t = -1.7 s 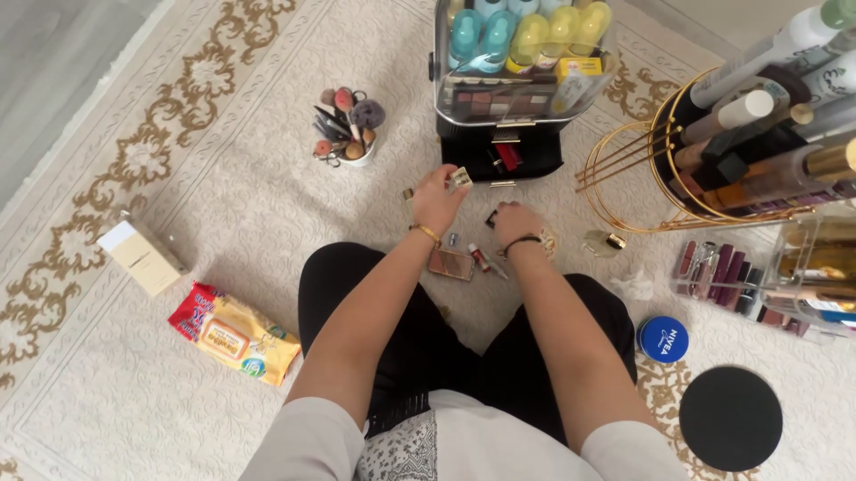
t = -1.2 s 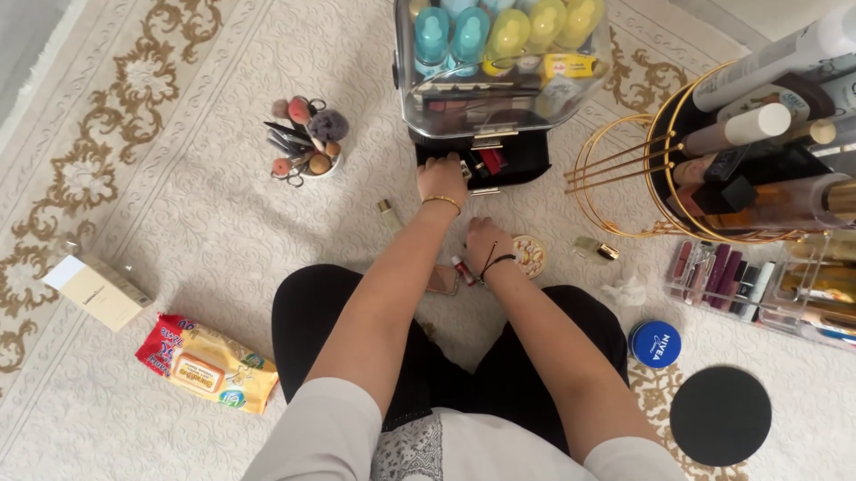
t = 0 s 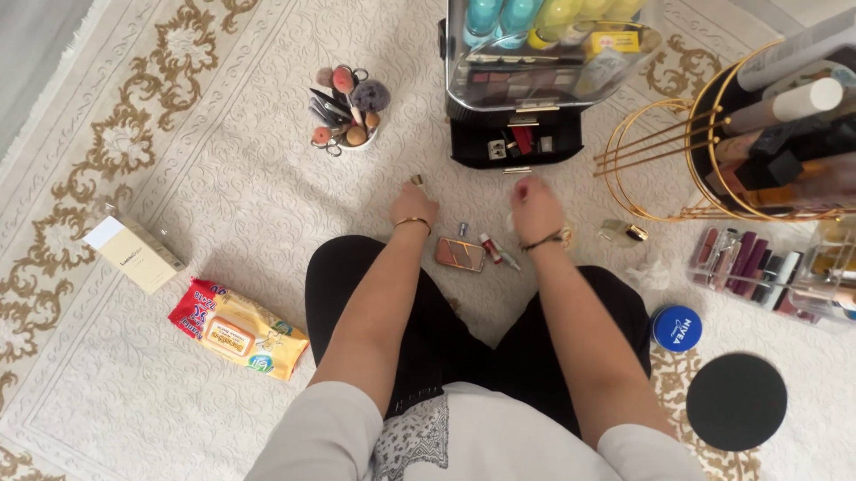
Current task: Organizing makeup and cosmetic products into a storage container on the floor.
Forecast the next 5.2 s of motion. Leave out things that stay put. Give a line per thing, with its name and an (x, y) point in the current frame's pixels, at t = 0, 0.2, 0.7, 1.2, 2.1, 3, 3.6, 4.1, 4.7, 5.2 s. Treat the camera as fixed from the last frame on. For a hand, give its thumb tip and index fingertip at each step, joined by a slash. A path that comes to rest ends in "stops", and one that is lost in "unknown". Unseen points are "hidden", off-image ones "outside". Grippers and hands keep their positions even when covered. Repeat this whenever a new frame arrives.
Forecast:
white wet wipe: hidden (476, 255) (478, 240) (489, 188) (494, 185) (509, 257) (583, 267) (599, 238) (605, 234) hidden
cream tube with gold cap: (417, 183) (433, 197) (461, 179) (480, 144) (489, 133) (490, 218) (572, 222) (595, 186) (603, 181) (591, 94)
clear organizer lid: (548, 47) (548, 47) (548, 47) (548, 47) (548, 47) (548, 47) (548, 47) (539, 22) (554, 18) (591, 2)
left hand: (437, 203)/(409, 194) (439, 207)/(426, 202) (445, 181)/(460, 180) (438, 182)/(449, 182) (443, 195)/(446, 195) (474, 223)/(483, 208) (476, 112)/(473, 100) (490, 105)/(499, 104) (495, 100)/(508, 97) (517, 69)/(529, 77)
right hand: (513, 190)/(519, 188) (474, 225)/(480, 218) (470, 205)/(470, 200) (490, 164)/(489, 157) (494, 153)/(503, 154) (503, 225)/(503, 219) (596, 237)/(603, 233) (621, 210)/(625, 206) (629, 203)/(630, 199) (613, 92)/(619, 92)

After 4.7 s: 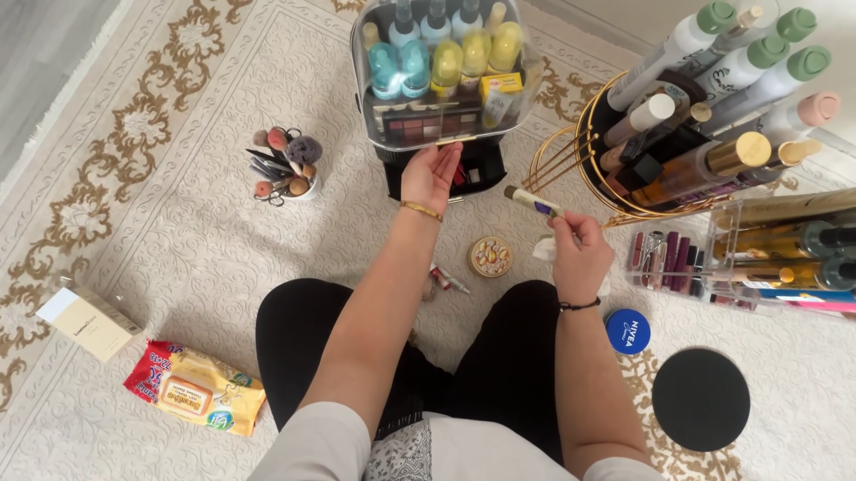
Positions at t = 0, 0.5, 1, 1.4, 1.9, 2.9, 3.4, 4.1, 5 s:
white wet wipe: (544, 250) hidden hidden hidden hidden (506, 164) (508, 165) (504, 177) (476, 314)
cream tube with gold cap: (532, 202) (504, 127) (494, 127) (507, 111) (511, 112) (506, 117) stops
clear organizer lid: (445, 69) (450, 53) (447, 53) (448, 62) (452, 62) (447, 70) (444, 73) (447, 83) (462, 89)
left hand: (432, 143)/(443, 139) (433, 114)/(448, 119) (436, 118)/(453, 122) (437, 129)/(451, 131) (437, 129)/(453, 131) (394, 153)/(385, 155) (375, 147)/(369, 137) (378, 160)/(373, 147) (414, 287)/(415, 269)
right hand: (559, 219)/(561, 215) (525, 123)/(529, 123) (509, 113)/(514, 111) (525, 113)/(526, 112) (530, 125)/(544, 119) (515, 139)/(525, 120) (512, 139)/(530, 115) (509, 151)/(531, 126) (473, 292)/(475, 286)

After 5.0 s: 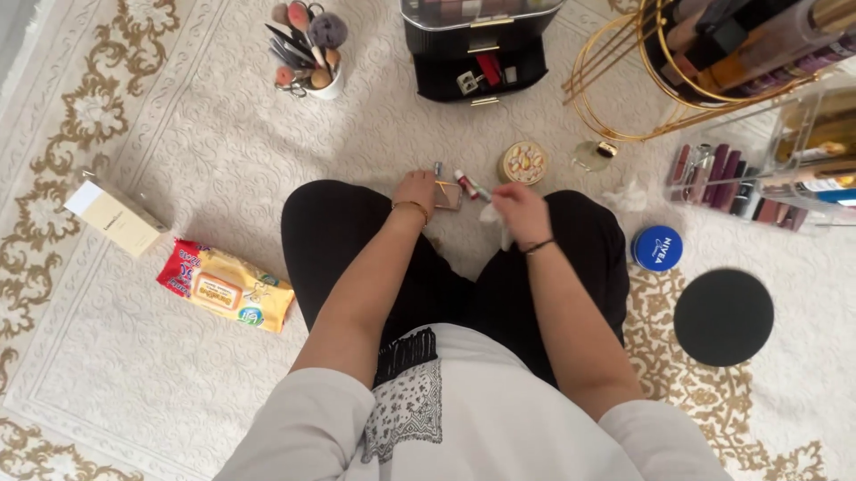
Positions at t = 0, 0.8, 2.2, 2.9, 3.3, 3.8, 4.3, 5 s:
white wet wipe: (496, 222) (472, 186) (485, 95) (487, 138) (488, 142) (470, 147) (456, 126) (437, 98)
black drawer with compacts: (481, 41) (481, 41) (481, 41) (485, 73) (487, 77) (479, 67) stops
blush palette with gold stripes: (445, 195) (431, 151) (405, 126) (408, 124) (418, 129) (421, 133) (393, 140) (395, 140)
small red and white bottle: (465, 184) (447, 189) hidden hidden hidden hidden hidden hidden
left hand: (429, 196)/(431, 176) (427, 159)/(416, 151) (415, 147)/(406, 135) (419, 149)/(411, 134) (427, 154)/(420, 138) (424, 150)/(422, 139) (397, 156)/(397, 147) (398, 153)/(399, 145)
right hand: (495, 198)/(497, 193) (458, 199)/(464, 197) (495, 64)/(494, 61) (497, 109)/(499, 105) (498, 114)/(500, 111) (472, 119)/(473, 119) (452, 84)/(451, 66) (437, 49)/(456, 62)

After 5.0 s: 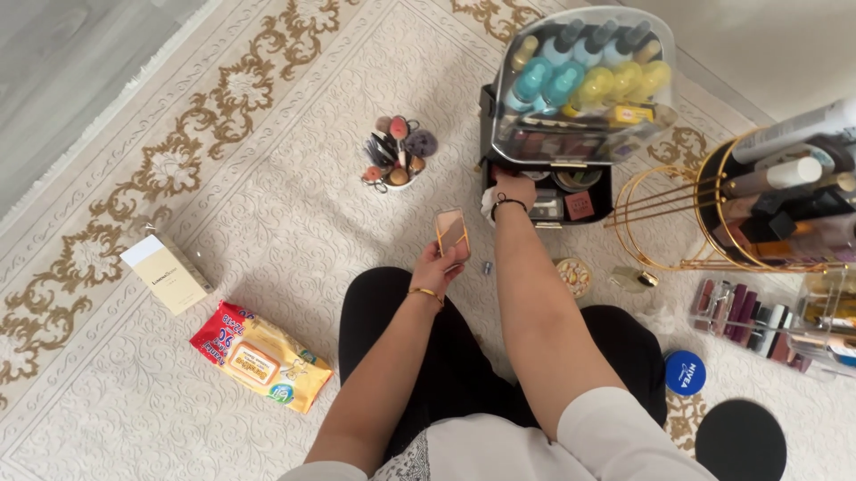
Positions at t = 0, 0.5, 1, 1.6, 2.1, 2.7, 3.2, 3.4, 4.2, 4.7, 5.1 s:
white wet wipe: (488, 203) (500, 202) (486, 207) (493, 206) (556, 268) (521, 235) (517, 223) (518, 228) (513, 245) (548, 243) (529, 227)
blush palette with gold stripes: (452, 235) (458, 234) (455, 240) (459, 237) (483, 214) (487, 185) (492, 183) (493, 186) (496, 186) (483, 191) (437, 237)
pink blush container: (502, 171) (499, 175) (495, 176) (498, 179) (547, 231) (505, 224) (503, 207) (505, 214) (500, 232) (529, 232) (510, 225)
left hand: (453, 247)/(451, 238) (458, 246)/(458, 238) (455, 252)/(455, 244) (458, 249)/(459, 241) (483, 225)/(482, 217) (489, 185)/(474, 181) (480, 193)/(480, 180) (482, 198)/(485, 182) (487, 180)/(477, 181) (470, 193)/(461, 186) (423, 248)/(422, 236)
right hand: (498, 166)/(509, 177) (508, 172)/(512, 181) (492, 172)/(508, 186) (506, 174)/(509, 187) (564, 231)/(564, 220) (509, 204)/(504, 193) (510, 192)/(505, 194) (510, 195)/(503, 193) (506, 212)/(507, 194) (534, 202)/(534, 212) (510, 202)/(510, 199)

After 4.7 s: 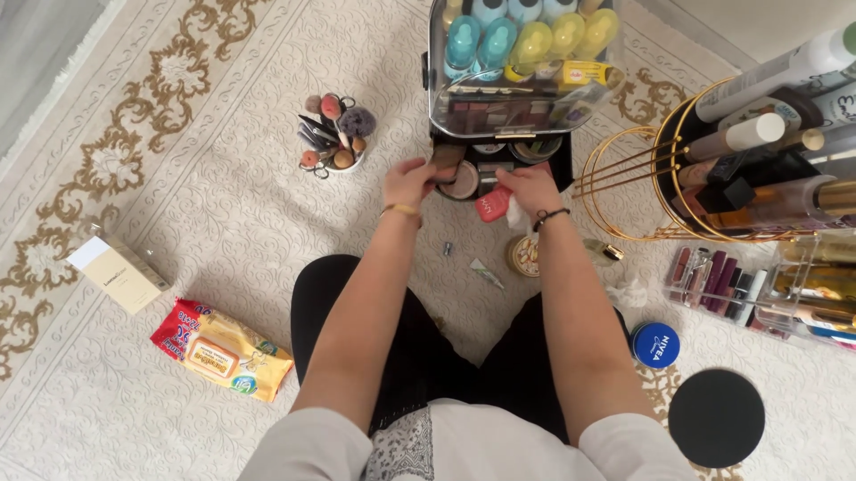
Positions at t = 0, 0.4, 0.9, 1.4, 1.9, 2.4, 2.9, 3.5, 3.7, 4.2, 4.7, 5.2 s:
white wet wipe: (518, 214) (498, 197) (504, 202) (507, 208) (509, 215) (484, 190) (474, 188) (484, 205) (485, 207) (488, 200) (492, 196) (501, 195)
blush palette with gold stripes: (445, 163) (398, 216) (395, 221) (394, 222) (393, 221) (394, 219) (395, 218) stops
pink blush container: (492, 204) (472, 199) (481, 208) (478, 214) (475, 221) (470, 157) (450, 149) stops
left hand: (430, 166)/(423, 159) (383, 229)/(384, 216) (383, 236)/(382, 221) (384, 235)/(384, 220) (383, 234)/(382, 219) (384, 232)/(382, 217) stops
right hand: (500, 171)/(502, 181) (476, 172)/(478, 169) (477, 184)/(480, 163) (478, 196)/(460, 190) (475, 196)/(464, 180) (485, 162)/(487, 156) (471, 159)/(483, 153) (468, 188)/(475, 165) (471, 187)/(477, 166) (471, 176)/(479, 164) (478, 168)/(484, 162) (488, 165)/(491, 162)

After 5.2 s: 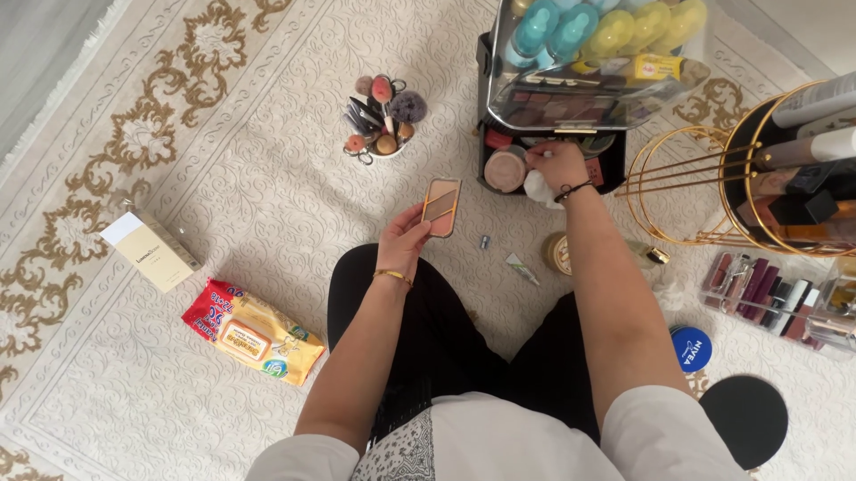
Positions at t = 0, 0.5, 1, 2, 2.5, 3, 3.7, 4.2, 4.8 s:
white wet wipe: (539, 188) (559, 190) (572, 198) (524, 193) (525, 195) (521, 200) (529, 195) (574, 294) (556, 282)
blush palette with gold stripes: (441, 207) (454, 226) (427, 221) (427, 221) (427, 221) (427, 221) (427, 221) (462, 218) (451, 207)
clear round compact lid: hidden (530, 161) (540, 167) (501, 172) (502, 171) (502, 175) (505, 165) stops
left hand: (427, 222)/(425, 205) (442, 232)/(442, 214) (489, 188)/(482, 167) (479, 176)/(475, 172) (481, 175)/(476, 168) (486, 166)/(479, 168) (465, 179)/(462, 164) (448, 224)/(443, 205) (446, 220)/(444, 208)
right hand: (529, 156)/(531, 153) (549, 157)/(548, 155) (568, 160)/(565, 157) (516, 162)/(517, 154) (516, 170)/(515, 159) (513, 173)/(517, 163) (525, 168)/(531, 154) (577, 255)/(580, 248) (562, 172)/(574, 164)

